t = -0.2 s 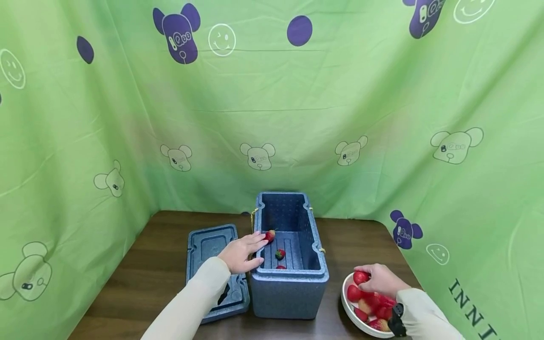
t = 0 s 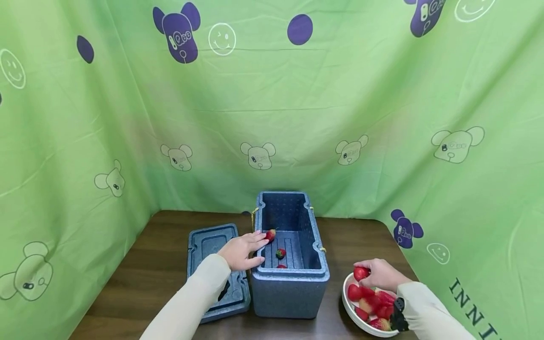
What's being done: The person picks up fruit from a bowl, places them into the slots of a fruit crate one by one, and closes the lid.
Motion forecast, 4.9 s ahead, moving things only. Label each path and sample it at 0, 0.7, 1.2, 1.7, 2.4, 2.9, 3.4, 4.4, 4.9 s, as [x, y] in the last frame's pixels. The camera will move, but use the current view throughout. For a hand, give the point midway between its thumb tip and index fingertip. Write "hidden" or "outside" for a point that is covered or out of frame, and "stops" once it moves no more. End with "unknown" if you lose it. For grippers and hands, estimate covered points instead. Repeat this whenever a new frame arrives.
round red strawberry: [360, 274] [347, 230] [338, 217] [313, 206] [288, 213] [291, 219] [290, 219] [293, 245] [293, 245]
right hand: [372, 276] [357, 234] [349, 219] [323, 208] [298, 214] [301, 221] [300, 221] [328, 220] [376, 246]

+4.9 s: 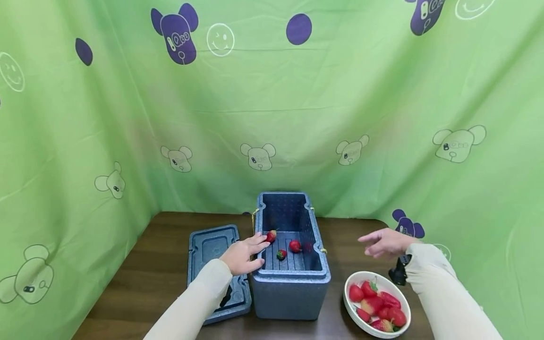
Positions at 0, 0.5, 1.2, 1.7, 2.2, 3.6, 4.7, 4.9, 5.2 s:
large yellow-topped leafy strawberry: [371, 305] [371, 305] [364, 305] [362, 304] hidden [364, 266] [324, 219] [313, 213] [298, 206]
right hand: [377, 247] [391, 279] [385, 305] [379, 307] unknown

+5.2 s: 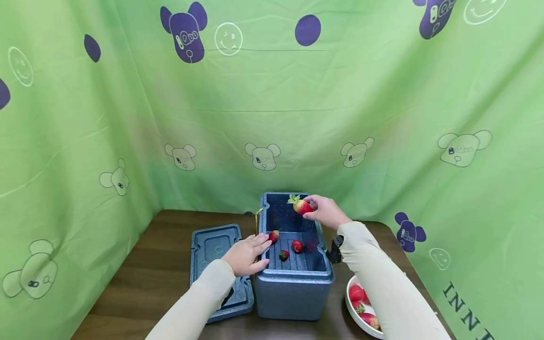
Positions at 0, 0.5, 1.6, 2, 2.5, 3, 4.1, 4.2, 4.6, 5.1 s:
large yellow-topped leafy strawberry: [303, 206] [290, 210] [287, 224] [287, 225] [286, 244] hidden hidden hidden hidden hidden
right hand: [317, 210] [307, 210] [302, 226] [301, 226] [302, 224] [309, 212] [379, 268] [379, 271] [377, 281] [372, 293]

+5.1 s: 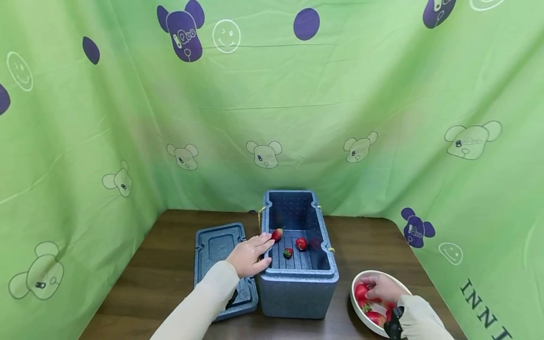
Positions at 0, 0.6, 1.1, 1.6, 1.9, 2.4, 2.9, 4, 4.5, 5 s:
plump red strawberry: [361, 292] [362, 297] [367, 295] [376, 281] [372, 264] [361, 247] [344, 231] [300, 225] [293, 227] [292, 232]
right hand: [377, 290] [374, 305] [381, 304] [388, 283] [384, 267] [371, 247] [354, 232] [314, 226] [305, 228] [305, 235]

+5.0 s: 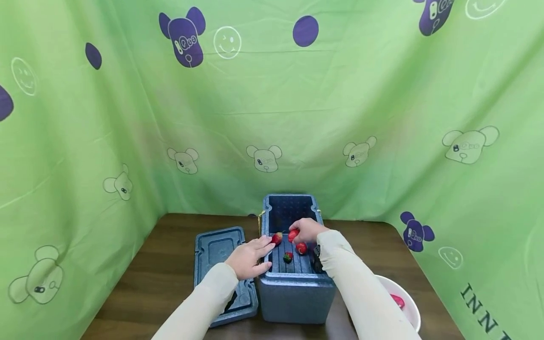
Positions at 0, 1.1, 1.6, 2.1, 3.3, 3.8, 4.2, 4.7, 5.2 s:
plump red strawberry: [293, 235] [290, 242] [274, 267] stops
right hand: [305, 238] [303, 245] [301, 245] [303, 229] [392, 245] [397, 276] [387, 295] [385, 310] [380, 318]

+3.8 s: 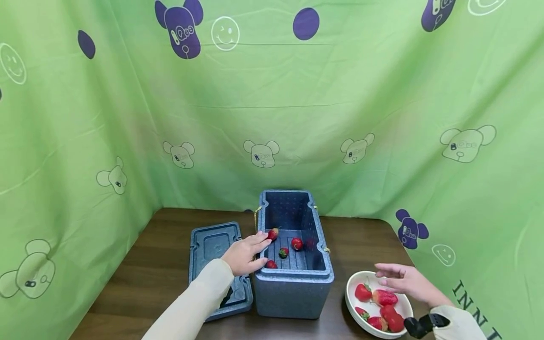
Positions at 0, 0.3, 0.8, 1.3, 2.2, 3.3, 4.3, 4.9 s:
small red strawberry: [362, 313] [362, 313] [362, 313] [359, 307] [360, 306] [358, 253] [341, 223] [320, 212]
right hand: [393, 274] [383, 292] [380, 306] [374, 314] [372, 307] [372, 258] [355, 224] [334, 212]

